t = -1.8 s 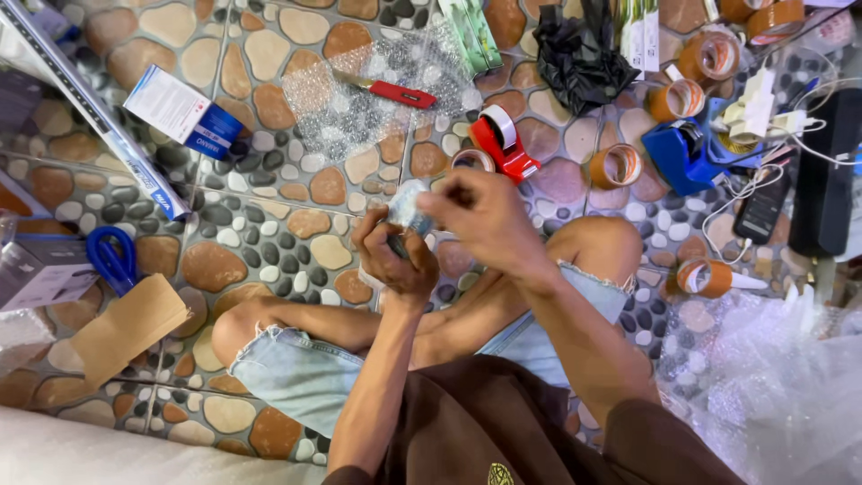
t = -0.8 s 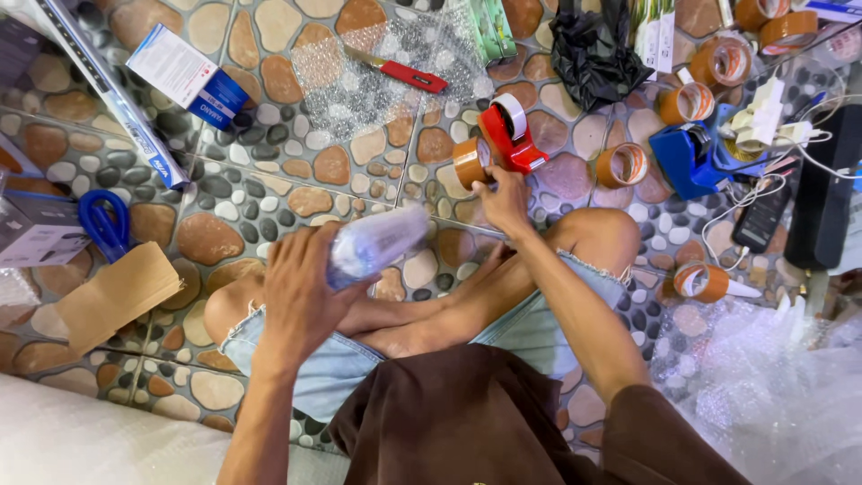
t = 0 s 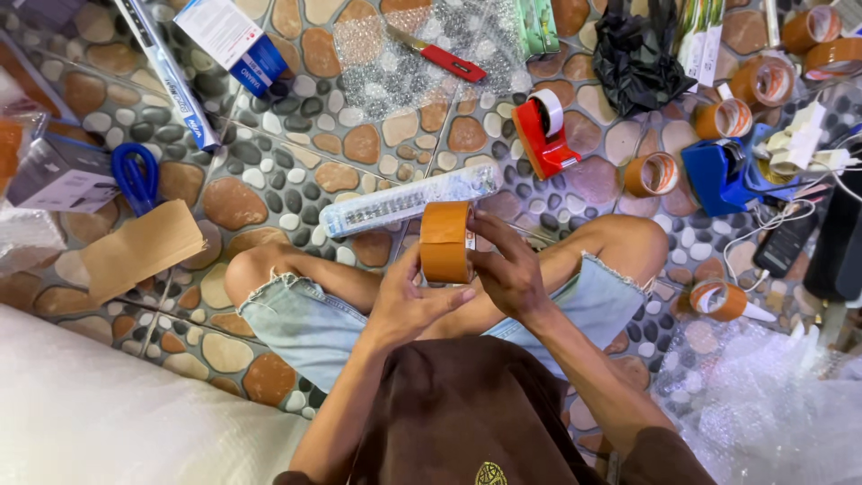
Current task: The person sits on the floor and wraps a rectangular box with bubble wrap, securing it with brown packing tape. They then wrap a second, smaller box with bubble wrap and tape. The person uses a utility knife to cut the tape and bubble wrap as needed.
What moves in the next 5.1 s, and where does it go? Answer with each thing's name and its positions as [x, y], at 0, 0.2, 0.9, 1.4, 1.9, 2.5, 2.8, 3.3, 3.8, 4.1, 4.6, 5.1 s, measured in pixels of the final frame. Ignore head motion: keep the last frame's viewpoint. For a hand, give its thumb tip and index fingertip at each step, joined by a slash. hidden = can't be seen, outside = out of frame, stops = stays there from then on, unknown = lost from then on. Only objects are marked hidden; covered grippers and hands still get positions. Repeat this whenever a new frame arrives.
long bubble-wrapped box: [408, 201] [408, 201] [408, 201] [408, 201] [411, 202] [415, 200] [392, 190] [414, 208] [369, 191] [314, 182] [339, 222] [400, 217]
brown packing tape roll: [446, 242] [442, 243] [441, 270] [413, 283] [279, 239] [308, 243] [332, 160] [395, 141] [390, 197] [349, 195] [433, 227] [502, 223]
left hand: [474, 299]/[457, 245] [470, 291]/[452, 265] [452, 306]/[433, 279] [429, 313]/[411, 271] [314, 224]/[311, 232] [325, 225]/[328, 200] [295, 146]/[313, 107] [430, 220]/[341, 122] [337, 190]/[312, 137] [275, 190]/[284, 149] [274, 227]/[264, 185] [443, 239]/[464, 210]
right hand: [470, 253]/[469, 260] [462, 282]/[460, 262] [454, 280]/[466, 232] [457, 251]/[464, 252] [505, 179]/[506, 175] [488, 205]/[500, 169] [451, 212]/[445, 216] [384, 149]/[395, 153] [375, 194]/[394, 205] [342, 205]/[363, 206] [415, 222]/[441, 229] [490, 221]/[502, 220]

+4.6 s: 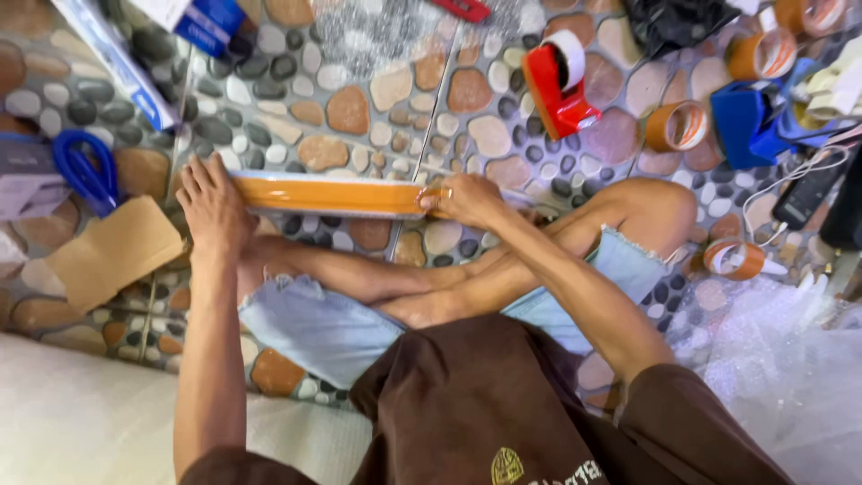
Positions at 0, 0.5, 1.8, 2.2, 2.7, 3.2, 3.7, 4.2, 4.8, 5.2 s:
long bubble-wrapped box: [330, 194] [409, 210] [368, 168] [381, 185] [358, 165] [322, 144] [367, 64] [438, 137] [431, 152] [431, 152]
brown packing tape roll: [438, 201] [531, 210] [459, 217] [510, 246] [366, 143] [443, 194] [411, 228] [297, 172] [266, 202] [292, 189]
red utility knife: [458, 7] [458, 7] [458, 7] [458, 7] [458, 7] [458, 7] [458, 7] [458, 7] [458, 7] outside
left hand: [258, 205]/[239, 158] [454, 225]/[479, 195] [278, 117]/[267, 119] [438, 211]/[438, 173] [315, 149]/[247, 108] [205, 122]/[221, 113] [398, 61]/[332, 31] [376, 171]/[366, 137] [335, 177]/[293, 168] [366, 165]/[322, 143]
right hand: [418, 198]/[447, 201] [510, 207]/[523, 203] [432, 212]/[462, 221] [480, 237]/[484, 233] [337, 144]/[363, 156] [421, 202]/[447, 201] [401, 212]/[409, 220] [415, 161]/[435, 119] [417, 43]/[428, 21] [440, 9]/outside

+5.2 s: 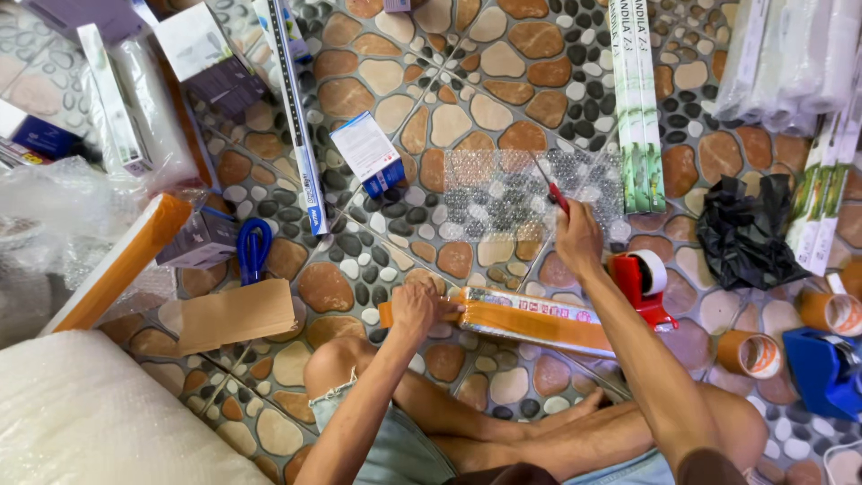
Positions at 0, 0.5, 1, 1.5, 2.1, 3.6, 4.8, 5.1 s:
long bubble-wrapped box: [539, 321] [539, 321] [536, 325] [566, 300] [553, 167] [568, 201] stops
brown packing tape roll: [396, 314] [384, 309] [286, 320] stops
red utility knife: [555, 193] [435, 328] [422, 358] stops
small blue and white box: [368, 154] [368, 154] [368, 154] [368, 154] [368, 154] [500, 286] [488, 290] [483, 284]
small bubble wrap sheet: [529, 193] [529, 193] [529, 193] [530, 195] [482, 279] [486, 279] [479, 277] [470, 289]
left hand: [458, 310]/[427, 282] [421, 294]/[419, 291] [487, 303]/[457, 287] [483, 245]/[477, 216] [526, 388]/[516, 350] [459, 346]/[427, 310] [515, 322]/[511, 301] [510, 317]/[508, 295]
right hand: [553, 219]/[558, 207] [428, 358]/[430, 318] [565, 365]/[581, 302] [568, 365]/[610, 325] [546, 228]/[584, 206] [504, 319]/[515, 279] [523, 219]/[518, 207] [509, 264]/[509, 264]

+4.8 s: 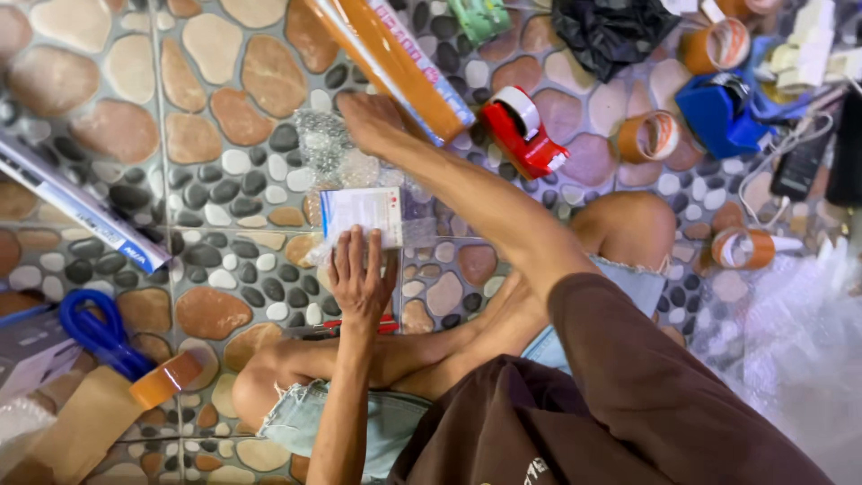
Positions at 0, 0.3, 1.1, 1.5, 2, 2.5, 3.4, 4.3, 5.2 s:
small blue and white box: [361, 218] [355, 213] [341, 185] [308, 164] [308, 164] [308, 164] [297, 147] [217, 104] [217, 104]
small bubble wrap sheet: [364, 195] [355, 217] [351, 176] [184, 151] stops
large bubble wrap sheet: hidden hidden [826, 372] [852, 384] [608, 331] [478, 328] [437, 326] [333, 229] [344, 220]
heap of clear plastic wrap: [781, 357] [781, 357] [781, 357] outside outside [851, 355] [779, 309] stops
left hand: [394, 245]/[376, 229] [388, 242]/[369, 225] [386, 234]/[377, 220] [386, 241]/[363, 229] [490, 341]/[488, 317] [360, 350]/[329, 321] [308, 189]/[312, 127] [234, 273]/[204, 244] [212, 241]/[176, 245]
right hand: [355, 115]/[342, 103] [354, 188]/[354, 186] [714, 304]/[737, 310] [771, 372]/[772, 366] [549, 454]/[545, 418] [739, 334]/[767, 312] [509, 285]/[504, 283] [406, 163]/[399, 153] [403, 112]/[404, 78]

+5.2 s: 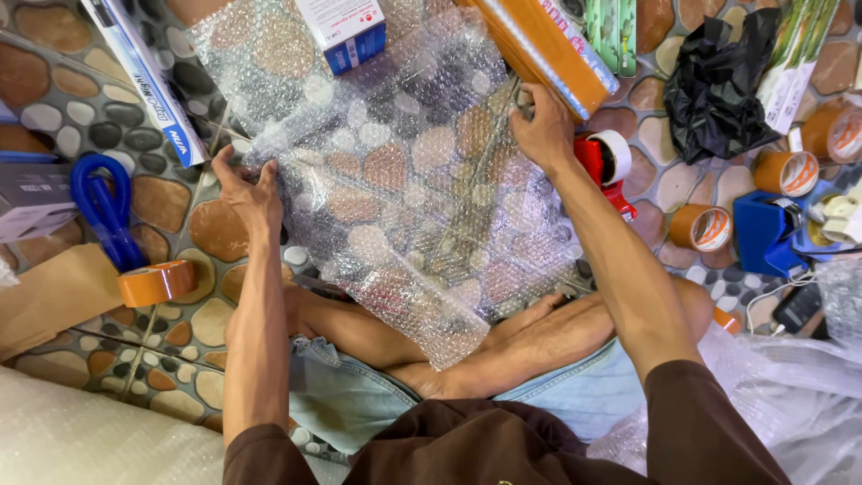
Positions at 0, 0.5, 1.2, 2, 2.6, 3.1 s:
red utility knife: [367, 296] [367, 296] [367, 296] [367, 296] [302, 333] [470, 295]
large bubble wrap sheet: [411, 195] [414, 184] [431, 211] [440, 190] [433, 212] [445, 241]
left hand: [268, 162]/[232, 151] [284, 185]/[232, 169] [410, 241]/[340, 224] [364, 280]/[363, 266] [293, 326]/[292, 318] [450, 293]/[469, 279]
right hand: [509, 119]/[523, 88] [511, 122]/[527, 96] [474, 110]/[495, 85] [465, 281]/[469, 237] [453, 298]/[442, 262] [454, 306]/[449, 287]

